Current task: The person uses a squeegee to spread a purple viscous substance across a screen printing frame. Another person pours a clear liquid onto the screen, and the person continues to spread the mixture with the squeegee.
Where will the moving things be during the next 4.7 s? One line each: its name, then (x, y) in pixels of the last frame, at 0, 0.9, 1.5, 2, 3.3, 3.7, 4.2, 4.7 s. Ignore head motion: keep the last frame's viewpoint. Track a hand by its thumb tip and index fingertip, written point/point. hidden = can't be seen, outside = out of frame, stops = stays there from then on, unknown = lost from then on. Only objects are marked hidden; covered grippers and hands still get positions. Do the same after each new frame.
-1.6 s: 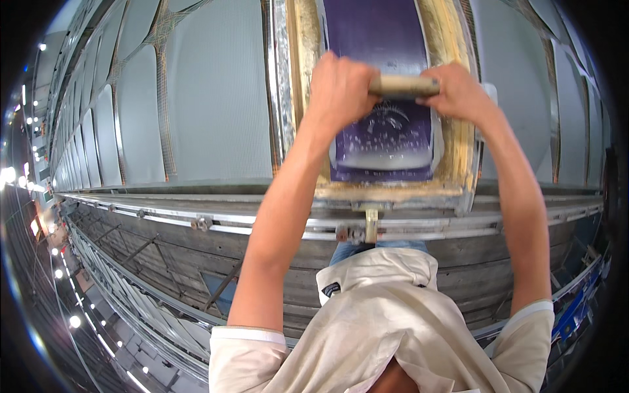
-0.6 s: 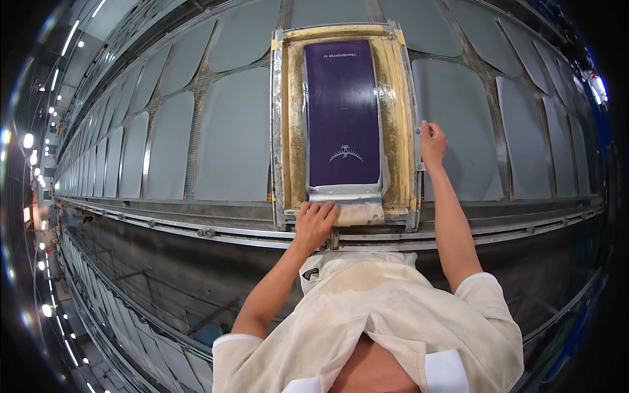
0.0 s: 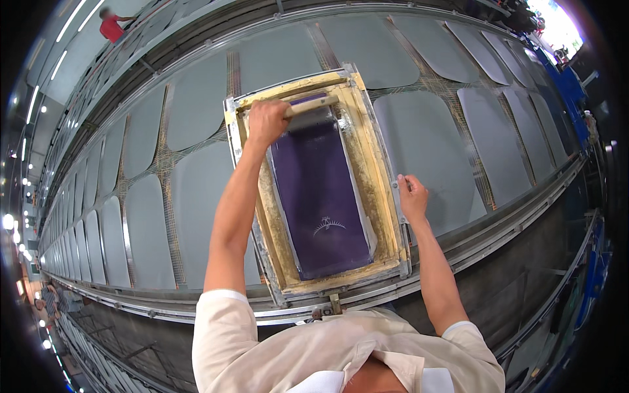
wooden-handled squeegee: (303, 108) (326, 273) (222, 285) (205, 299) (221, 288) (222, 284) (225, 284) (220, 295)
screen printing frame with purple mesh: (316, 190) (294, 190) (213, 211) (211, 210) (211, 214) (214, 228) stops
left hand: (289, 117)/(287, 112) (304, 285)/(304, 275) (214, 293)/(211, 283) (197, 300)/(197, 291) (222, 294)/(211, 278) (238, 289)/(223, 281) (229, 276)/(222, 280) (243, 282)/(233, 288)
right hand: (401, 176)/(403, 183) (377, 158)/(381, 165) (269, 205)/(275, 207) (250, 219)/(259, 214) (259, 217)/(264, 219) (333, 261)/(336, 256) (374, 279)/(377, 279) (383, 268)/(387, 270)

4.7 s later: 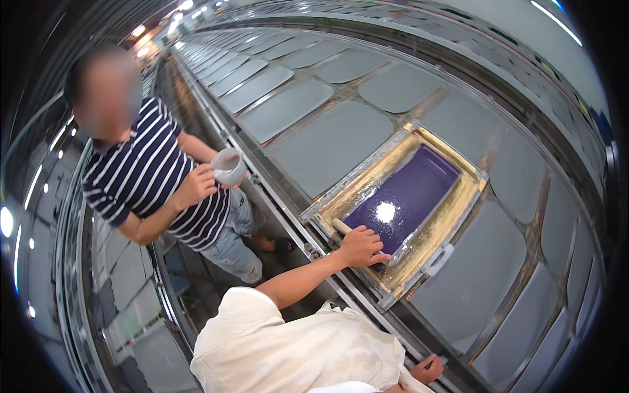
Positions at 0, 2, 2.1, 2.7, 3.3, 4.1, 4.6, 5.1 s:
wooden-handled squeegee: (358, 242) (360, 261) (361, 261) (357, 265) (355, 258) (348, 259) (351, 265) (357, 265)
left hand: (388, 258)/(372, 251) (372, 270)/(361, 266) (370, 270)/(359, 267) (443, 225)/(444, 219) (428, 188)/(432, 181) (342, 264)/(343, 251) (342, 266)/(348, 255) (340, 260)/(351, 256)
right hand: (433, 355)/(431, 359) (412, 375)/(419, 371) stops

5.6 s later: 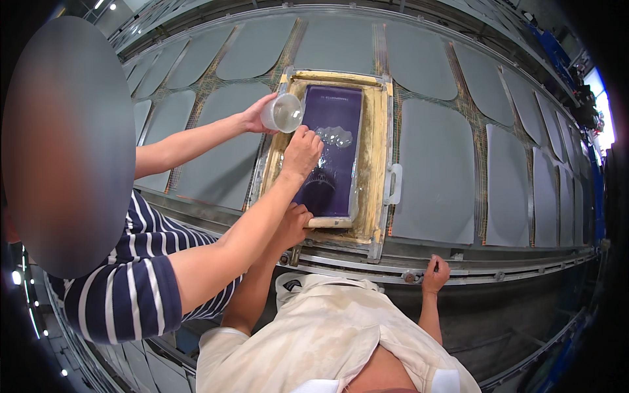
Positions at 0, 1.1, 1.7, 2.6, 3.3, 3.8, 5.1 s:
wooden-handled squeegee: (323, 222) (319, 226) (340, 202) (286, 167) (328, 137) (343, 86) (332, 140)
left hand: (306, 227)/(311, 218) (302, 231)/(307, 224) (326, 197)/(339, 193) (284, 185)/(277, 182) (316, 142)/(315, 137) (333, 91)/(330, 86) (316, 147)/(313, 139)
right hand: (434, 258)/(432, 258) (431, 255)/(432, 256) (432, 255)/(432, 257) (433, 255)/(433, 256) (342, 145)/(344, 128) (353, 95)/(357, 87) (350, 149)/(351, 141)

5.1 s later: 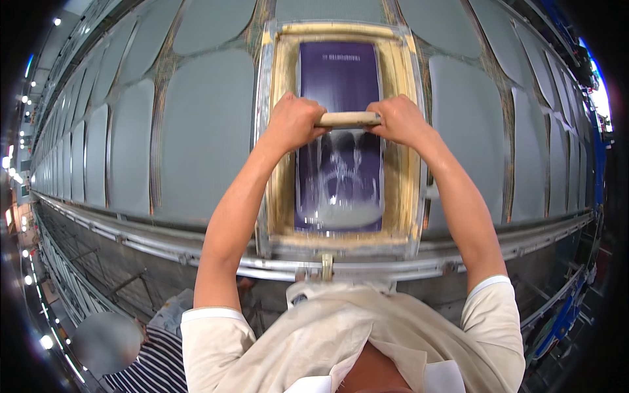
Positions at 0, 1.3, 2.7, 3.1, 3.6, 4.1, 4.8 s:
wooden-handled squeegee: (345, 121) (344, 217) (350, 206) (357, 178) (347, 215) (358, 266) (360, 67)
screen printing frame with purple mesh: (339, 136) (339, 136) (339, 136) (360, 107) (341, 121) (354, 164) (359, 166)
left hand: (324, 135)/(317, 124) (324, 220)/(325, 213) (328, 210)/(329, 203) (350, 185)/(351, 179) (333, 224)/(334, 219) (341, 268)/(346, 261) (342, 73)/(338, 67)
right hand: (373, 132)/(372, 120) (371, 221)/(369, 208) (374, 211)/(374, 199) (446, 128)/(456, 119) (420, 128)/(422, 123) (437, 168)/(439, 168) (434, 178)/(436, 179)

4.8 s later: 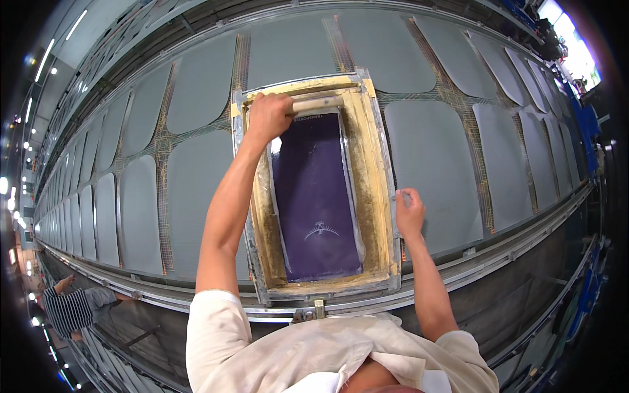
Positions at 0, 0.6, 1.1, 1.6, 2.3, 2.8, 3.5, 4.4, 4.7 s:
wooden-handled squeegee: (307, 105) (327, 225) (270, 269) (222, 274) (208, 126) (217, 178) (216, 177) (224, 215) (230, 270)
screen printing frame with purple mesh: (316, 193) (316, 193) (254, 195) (218, 200) (222, 204) stops
left hand: (292, 114)/(287, 109) (304, 233)/(310, 225) (259, 279)/(251, 271) (210, 280)/(209, 273) (198, 136)/(196, 129) (203, 186)/(203, 179) (203, 186)/(200, 179) (210, 221)/(209, 215) (216, 274)/(216, 265)
right hand: (399, 191)/(403, 192) (399, 183)/(402, 184) (339, 183)/(343, 180) (279, 199)/(286, 198) (222, 132)/(228, 118) (234, 181)/(236, 170) (235, 181)/(238, 170) (240, 219)/(242, 209) (243, 271)/(248, 257)

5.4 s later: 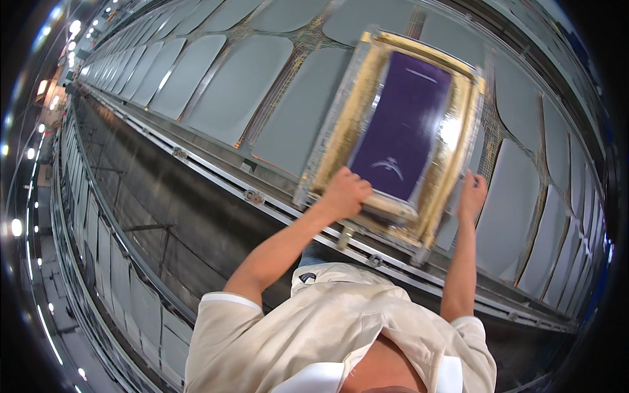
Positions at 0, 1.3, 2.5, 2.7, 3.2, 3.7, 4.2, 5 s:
wooden-handled squeegee: (382, 204) (369, 57) (354, 85) (372, 48) (356, 84) (318, 173) (308, 172) (217, 144)
screen printing frame with purple mesh: (402, 133) (338, 114) (338, 114) (338, 114) (338, 114) (338, 114) (353, 114) (269, 92)
left hand: (354, 203)/(366, 193) (354, 60)/(356, 53) (338, 85)/(341, 79) (360, 50)/(362, 42) (341, 85)/(343, 80) (296, 170)/(303, 160) (285, 171)/(294, 163) (206, 142)/(213, 134)
right hand: (468, 172)/(469, 177) (379, 64)/(387, 55) (366, 97)/(374, 92) (383, 62)/(388, 55) (367, 96)/(375, 91) (356, 156)/(370, 152) (418, 137)/(419, 146) (311, 102)/(314, 110)

